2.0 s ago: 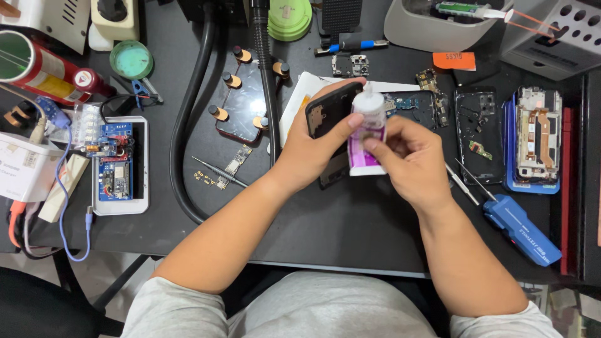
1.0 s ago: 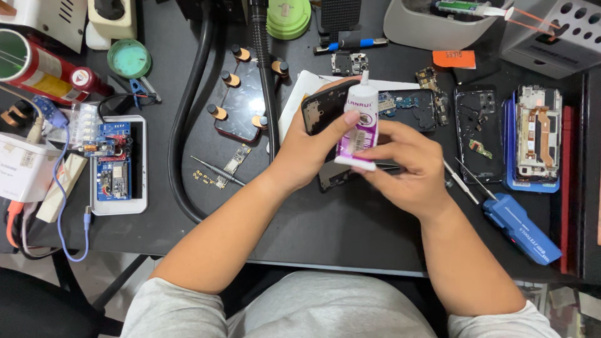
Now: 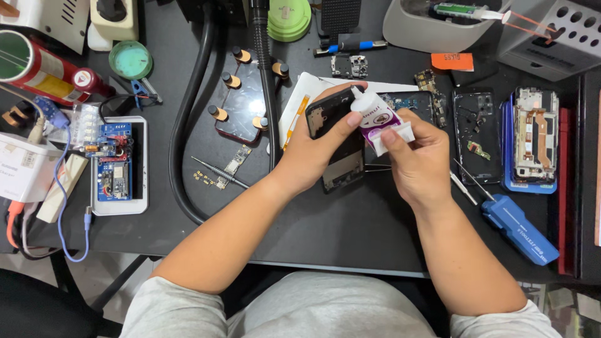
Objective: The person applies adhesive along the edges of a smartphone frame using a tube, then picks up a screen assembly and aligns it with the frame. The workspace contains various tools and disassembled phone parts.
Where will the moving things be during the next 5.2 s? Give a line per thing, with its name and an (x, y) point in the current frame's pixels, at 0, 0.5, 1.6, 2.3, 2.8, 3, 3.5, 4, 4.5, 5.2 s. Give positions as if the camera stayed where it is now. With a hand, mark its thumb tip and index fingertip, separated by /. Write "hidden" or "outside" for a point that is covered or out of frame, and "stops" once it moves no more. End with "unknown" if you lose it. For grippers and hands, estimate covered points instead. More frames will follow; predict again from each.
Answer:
black smartphone frame: (337, 139) (331, 142) (349, 157) (351, 157) stops
white and purple adhesive tube: (379, 120) (390, 128) (373, 142) (375, 145) (375, 146) (375, 146) (374, 146) (372, 148) (370, 149) (366, 152)
left hand: (361, 118)/(365, 89) (285, 84)/(360, 86) (314, 98)/(379, 107) (316, 101)/(378, 108) (315, 101)/(379, 108) (315, 102)/(380, 108) (316, 102)/(381, 108) (316, 104)/(378, 113) stops
right hand: (384, 132)/(382, 129) (387, 139)/(388, 128) (374, 145)/(384, 137) (374, 147)/(386, 140) (375, 145)/(387, 143) (374, 145)/(387, 145) (372, 147)/(387, 147) (370, 151)/(383, 147) stops

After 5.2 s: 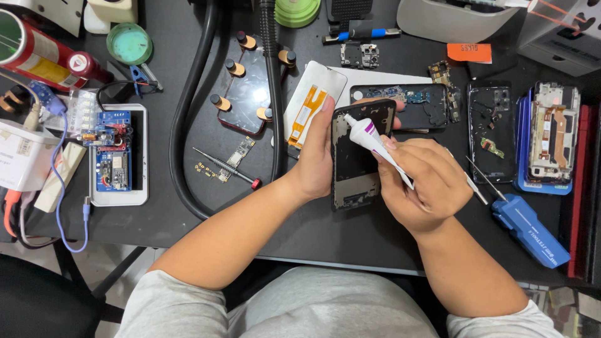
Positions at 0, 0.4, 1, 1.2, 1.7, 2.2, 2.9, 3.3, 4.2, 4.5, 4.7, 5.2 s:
black smartphone frame: (361, 154) (362, 154) (362, 154) (362, 154) (362, 153) (361, 153) (354, 150) (351, 147) (350, 144) stops
white and purple adhesive tube: (375, 146) (372, 146) (372, 147) (373, 148) (369, 151) (366, 155) (356, 163) (357, 168) (350, 168) stops
left hand: (325, 96)/(392, 107) (325, 97)/(390, 104) (328, 100)/(392, 108) (330, 102)/(391, 109) (328, 101)/(392, 106) (324, 101)/(389, 107) (315, 100)/(383, 105) (303, 110)/(377, 103) (302, 109)/(374, 99) stops
right hand: (374, 147)/(391, 145) (371, 148)/(386, 146) (370, 147)/(387, 148) (371, 148)/(388, 149) (370, 153)/(383, 147) (368, 155)/(380, 152) (361, 161)/(371, 158) (358, 167)/(373, 165) (351, 169)/(362, 163) (353, 171)/(364, 169) (353, 168)/(364, 164) (350, 172)/(361, 168)

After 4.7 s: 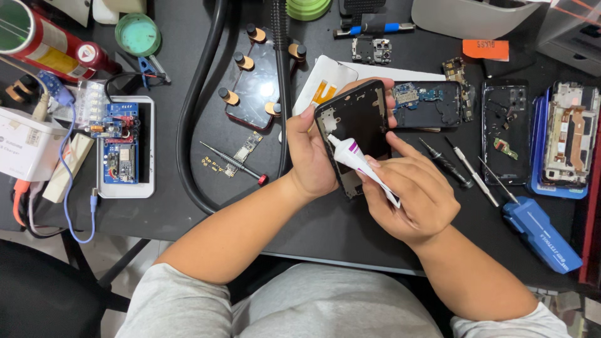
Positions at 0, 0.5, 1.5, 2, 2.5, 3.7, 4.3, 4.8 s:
black smartphone frame: (357, 138) (356, 138) (349, 133) (346, 129) (340, 122) (327, 109) (316, 98) (311, 93)
white and purple adhesive tube: (360, 164) (357, 166) (353, 169) (352, 168) (350, 171) (346, 173) stops
left hand: (307, 102)/(380, 91) (307, 102)/(380, 92) (296, 98)/(371, 83) (293, 91)/(367, 77) (285, 87)/(361, 67) (262, 77)/(342, 48) (250, 71)/(329, 36) (242, 64)/(321, 31)
right hand: (361, 164)/(373, 161) (359, 168)/(370, 165) (358, 171)/(366, 168) (355, 171)/(364, 164) (352, 172)/(360, 167) (353, 177)/(355, 171) stops

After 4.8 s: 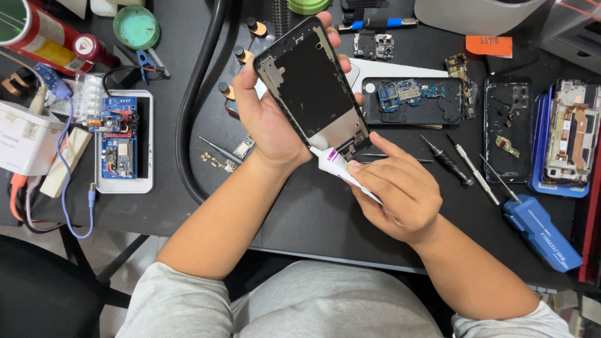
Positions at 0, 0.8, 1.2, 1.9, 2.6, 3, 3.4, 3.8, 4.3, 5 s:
black smartphone frame: (312, 88) (304, 82) (303, 80) (302, 85) (309, 81) (323, 88) (324, 90) (328, 94) stops
white and purple adhesive tube: (343, 170) (341, 172) (341, 171) (398, 149) (397, 139) (364, 162) (358, 162) (356, 163) (352, 166) (352, 169)
left hand: (242, 59)/(322, 25) (238, 49)/(311, 16) (238, 45)/(312, 16) (238, 45)/(305, 11) (260, 36)/(325, 22) (279, 44)/(337, 32) (282, 47)/(322, 17) (288, 49)/(326, 19) (291, 49)/(331, 20) (294, 50)/(334, 20)
right hand: (351, 174)/(351, 167) (351, 177)/(348, 167) (351, 176)/(347, 164) (391, 156)/(403, 143) (395, 156)/(394, 136) (366, 163)/(376, 153) (358, 168)/(365, 150) (356, 167)/(365, 150) (355, 170)/(361, 154) (351, 173)/(361, 159)

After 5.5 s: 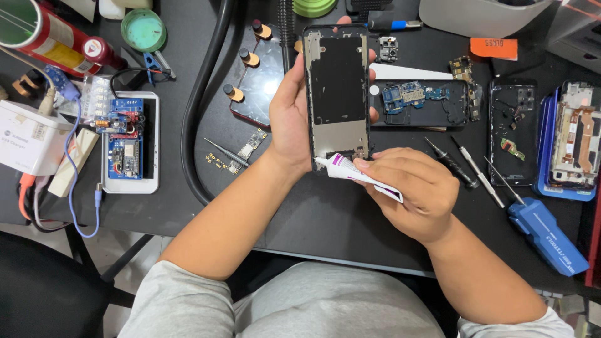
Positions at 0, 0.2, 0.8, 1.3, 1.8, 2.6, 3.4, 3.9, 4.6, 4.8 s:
black smartphone frame: (337, 98) (338, 98) (338, 99) (339, 101) (342, 101) (354, 114) stops
white and purple adhesive tube: (355, 174) (355, 175) (356, 180) (356, 182) (357, 183) (365, 185) (372, 179) (378, 179) (386, 178) (389, 179)
left hand: (300, 51)/(342, 24) (301, 53)/(343, 26) (300, 53)/(345, 25) (302, 54)/(346, 27) (308, 53)/(356, 32) (330, 63)/(383, 59) (326, 58)/(378, 44) (326, 59)/(381, 58) stops
right hand: (354, 178)/(363, 162) (356, 180)/(363, 165) (357, 184)/(359, 167) (358, 186)/(360, 173) (362, 188)/(360, 175) (371, 191)/(368, 175) (379, 186)/(376, 169) (384, 185)/(380, 169) (393, 185)/(388, 172) (396, 185)/(390, 172)

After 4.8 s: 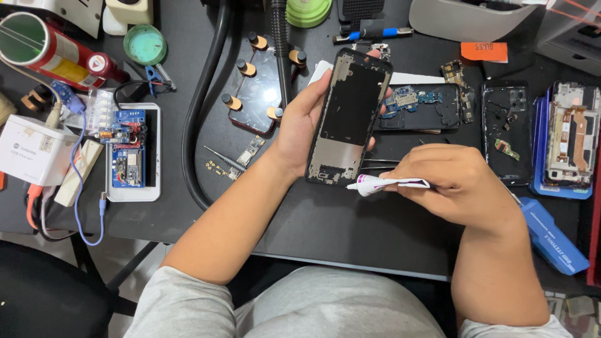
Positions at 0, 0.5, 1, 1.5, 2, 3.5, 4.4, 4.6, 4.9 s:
black smartphone frame: (348, 119) (349, 123) (333, 113) (336, 120) (339, 124) (347, 145) (352, 149) stops
white and purple adhesive tube: (385, 184) (382, 189) (479, 89) (444, 90) (450, 85) (412, 129) (407, 127) stops
left hand: (326, 70)/(376, 63) (334, 73)/(380, 75) (296, 58)/(346, 37) (291, 56)/(361, 46) (299, 63)/(370, 57) (305, 88)/(375, 89) (312, 107)/(371, 109) (313, 107)/(369, 106) (317, 108)/(372, 109)
right hand: (392, 189)/(385, 177) (391, 198)/(383, 184) (495, 89)/(489, 74) (457, 93)/(443, 76) (443, 101)/(443, 79) (404, 128)/(408, 117) (403, 131)/(417, 118) stops

